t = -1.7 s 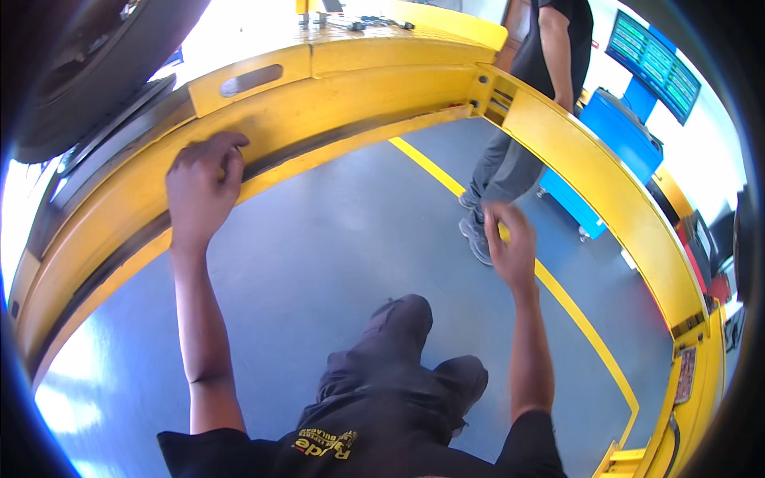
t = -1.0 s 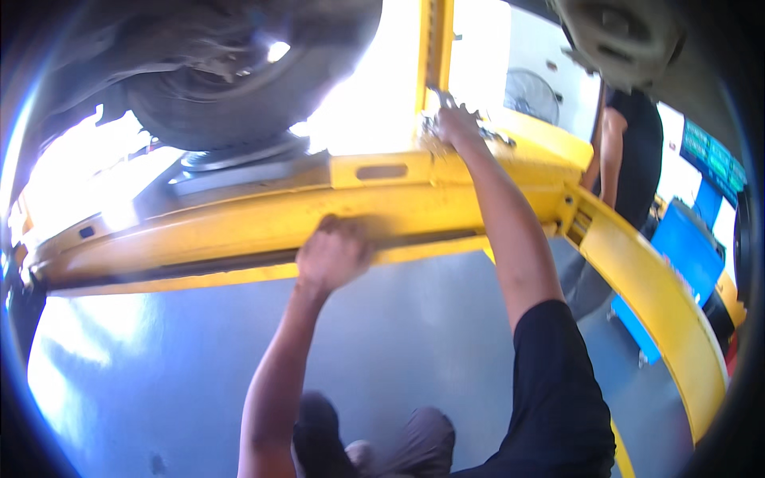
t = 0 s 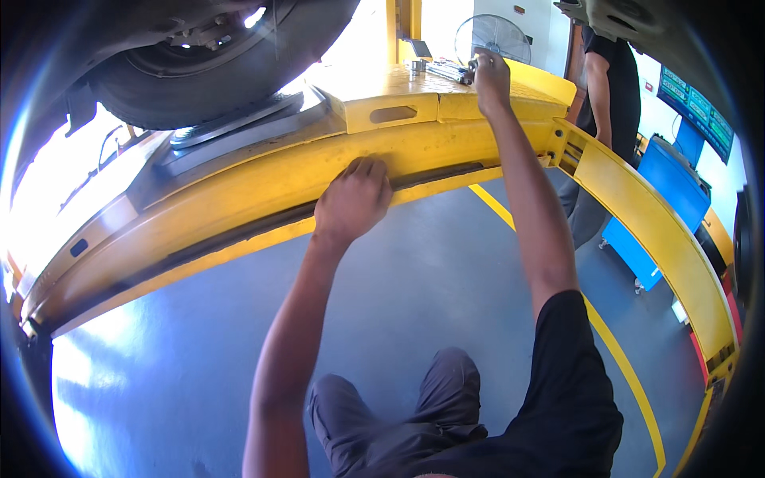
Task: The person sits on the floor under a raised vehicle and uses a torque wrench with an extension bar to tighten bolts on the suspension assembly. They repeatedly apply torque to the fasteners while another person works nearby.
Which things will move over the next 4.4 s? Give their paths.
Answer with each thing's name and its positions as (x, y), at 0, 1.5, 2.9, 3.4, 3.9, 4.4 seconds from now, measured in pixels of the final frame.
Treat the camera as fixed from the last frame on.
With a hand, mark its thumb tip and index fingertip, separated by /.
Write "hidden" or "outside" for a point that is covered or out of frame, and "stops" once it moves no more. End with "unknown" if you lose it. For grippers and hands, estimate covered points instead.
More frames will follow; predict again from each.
left hand: (384, 181)/(376, 178) (381, 182)/(372, 183) (386, 74)/(382, 65) (394, 65)/(391, 55) outside outside
right hand: (478, 55)/(473, 52) (388, 80)/(393, 72) outside outside outside outside

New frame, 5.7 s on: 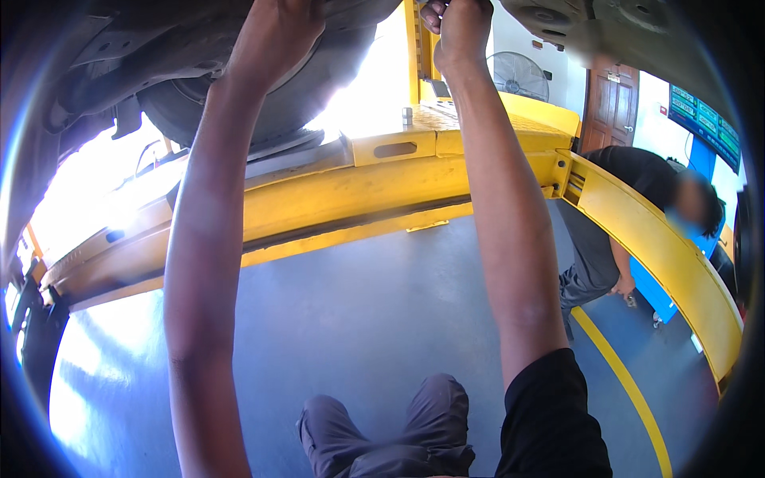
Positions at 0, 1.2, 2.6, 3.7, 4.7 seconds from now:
chrome breaker bar with knurled grip: hidden (505, 100) (539, 247) (527, 430) outside
left hand: outside (297, 78)/(300, 65) (443, 254)/(438, 261) (518, 302)/(509, 311) (533, 380)/(507, 389)
right hand: outside (515, 98)/(519, 101) (527, 274)/(526, 290) (500, 446)/(489, 455) outside

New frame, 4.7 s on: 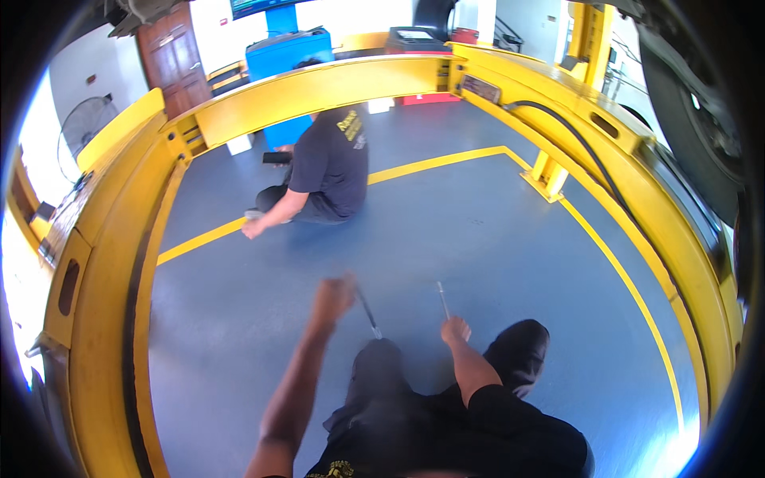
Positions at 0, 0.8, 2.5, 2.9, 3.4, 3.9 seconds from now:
chrome breaker bar: (368, 311) (414, 331) (426, 338) stops
chrome socket: hidden (418, 307) (439, 318) (440, 314) (435, 309) (437, 315)
left hand: (349, 271)/(350, 297) (419, 314)/(412, 331) (425, 326)/(428, 335) (427, 318)/(431, 327) (418, 318)/(428, 327) (401, 314)/(429, 317)
right hand: (445, 323)/(450, 323) (418, 302)/(418, 306) (454, 302)/(434, 315) (449, 301)/(440, 311) (421, 312)/(436, 300) (421, 322)/(436, 309)

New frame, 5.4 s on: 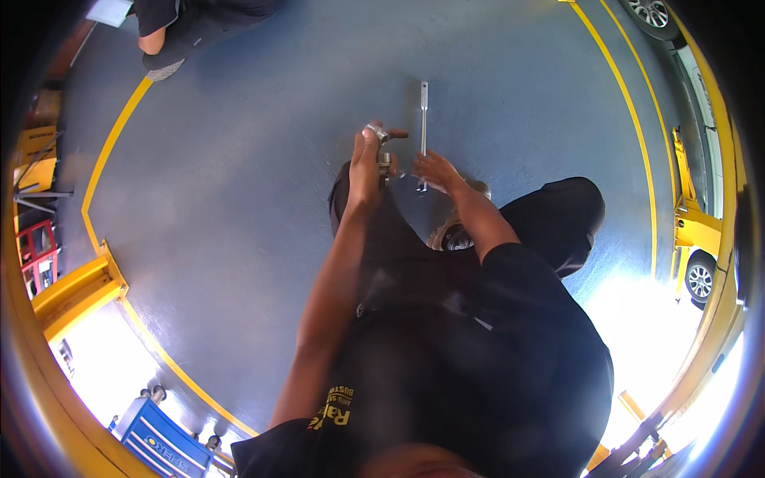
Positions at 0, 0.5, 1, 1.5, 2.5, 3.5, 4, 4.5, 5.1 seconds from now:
chrome breaker bar: (384, 171) (339, 170) (341, 213) hidden hidden (395, 162) (383, 168) (447, 125) hidden
chrome breaker bar with knurled grip: (423, 134) (413, 99) (550, 187) (550, 191) (564, 193) (497, 171) (571, 158) (569, 196) (535, 211)
chrome socket: hidden hidden hidden hidden hidden hidden (390, 113) (462, 40) hidden
chrome socket: (374, 133) (327, 106) (329, 146) (348, 159) (417, 150) (480, 104) (593, 102) (576, 159) (566, 186)
left hand: (366, 128)/(384, 127) (315, 106)/(347, 101) (333, 139)/(352, 118) (373, 129)/(363, 151) (391, 102)/(405, 130) (402, 89)/(410, 112) (378, 114)/(387, 121) (457, 38)/(451, 28) unknown
right hand: (417, 174)/(409, 168) (413, 115)/(410, 92) (423, 166)/(437, 115) (425, 187)/(446, 149) (451, 198)/(468, 151) (464, 98)/(458, 89) (615, 85)/(587, 89) (597, 160)/(580, 162) (562, 180)/(573, 177)

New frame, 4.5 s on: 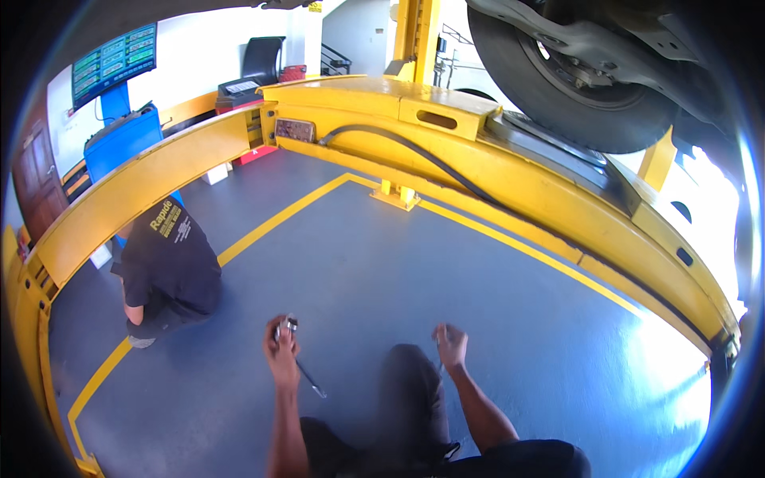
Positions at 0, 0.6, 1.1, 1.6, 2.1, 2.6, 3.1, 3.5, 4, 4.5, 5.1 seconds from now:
chrome breaker bar: (304, 370) (404, 105) (405, 69) (422, 73) (412, 74) (408, 75) (415, 64) (419, 62) (419, 62) (423, 66) (427, 63)
chrome breaker bar with knurled grip: (442, 362) (449, 390) (482, 434) (509, 435) (577, 335) (544, 136) (604, 163) (560, 133) (673, 156) (667, 163) (670, 171)
chrome socket: (292, 323) (403, 3) hidden hidden hidden hidden hidden hidden hidden hidden hidden
chrome socket: (422, 338) (460, 353) (485, 424) (511, 424) (577, 305) hidden hidden hidden hidden hidden hidden
left hand: (285, 324)/(287, 318) outside/(401, 5) outside outside outside outside (429, 63)/(439, 85) (432, 64)/(445, 85) (429, 67)/(442, 87) (431, 69)/(446, 89) (435, 69)/(450, 90)
right hand: (443, 323)/(437, 335) (454, 352)/(463, 343) (479, 428)/(488, 419) (510, 432)/(508, 425) (571, 322)/(587, 308) outside/(549, 12) outside outside outside outside outside

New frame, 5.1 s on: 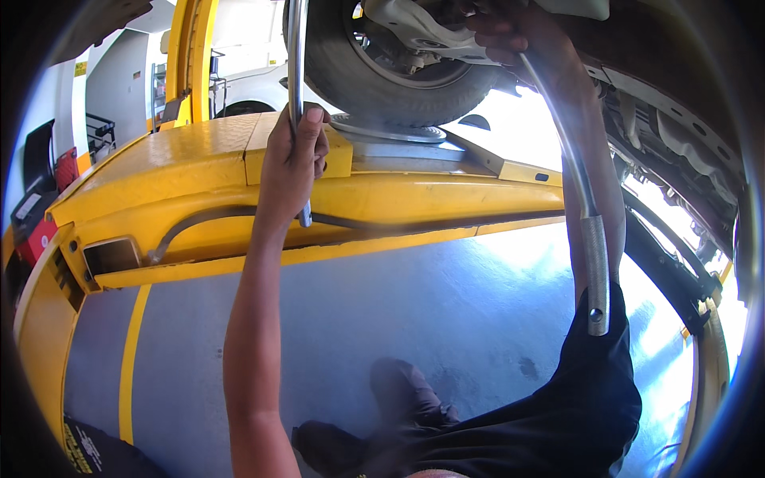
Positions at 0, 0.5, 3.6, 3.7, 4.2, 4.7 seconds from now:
chrome breaker bar: (295, 98) (294, 96) (278, 145) (274, 138) (272, 147) (267, 141)
chrome breaker bar with knurled grip: (576, 161) (602, 152) (539, 163) stops
dark metal extension pipe: hidden hidden hidden hidden (607, 402) (512, 422)
left hand: (318, 105)/(326, 128) (320, 107)/(329, 127) (282, 143)/(288, 128) (282, 148)/(289, 136) (292, 153)/(295, 143) (283, 148)/(289, 142)

